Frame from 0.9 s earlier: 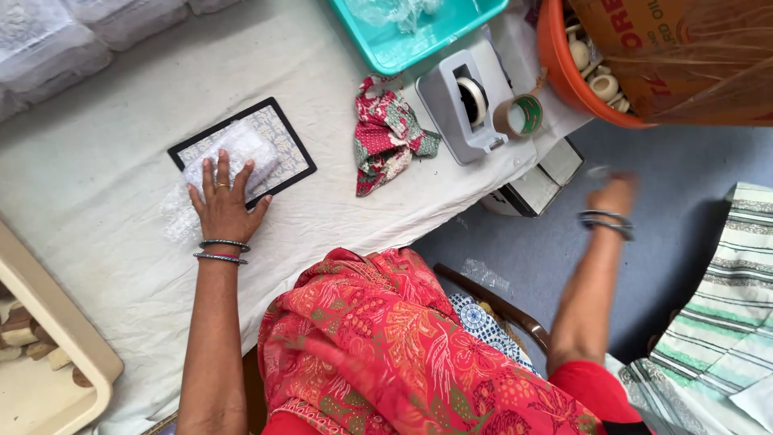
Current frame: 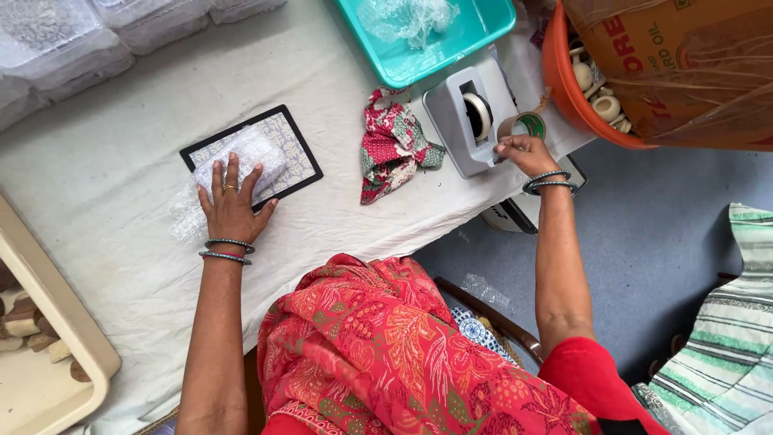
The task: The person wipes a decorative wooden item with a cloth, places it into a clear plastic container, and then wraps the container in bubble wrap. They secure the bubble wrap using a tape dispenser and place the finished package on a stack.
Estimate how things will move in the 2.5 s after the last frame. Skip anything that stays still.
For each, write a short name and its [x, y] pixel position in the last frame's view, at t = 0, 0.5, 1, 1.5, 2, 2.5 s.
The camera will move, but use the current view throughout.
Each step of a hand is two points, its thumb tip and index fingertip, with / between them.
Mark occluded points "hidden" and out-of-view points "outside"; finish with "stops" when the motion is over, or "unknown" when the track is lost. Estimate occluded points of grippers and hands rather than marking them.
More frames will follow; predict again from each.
strip of clear tape: [494, 145] [508, 143] [504, 168] [429, 164] [338, 160] [269, 172]
left hand: [277, 203]/[261, 168] [277, 204]/[262, 169] [276, 205]/[260, 170] [281, 207]/[264, 172] [288, 211]/[272, 177] [285, 217]/[274, 181]
right hand: [500, 146]/[498, 146] [519, 148]/[517, 146] [507, 170]/[506, 174] [525, 176]/[532, 169] [338, 159]/[346, 158] [278, 157]/[274, 161]

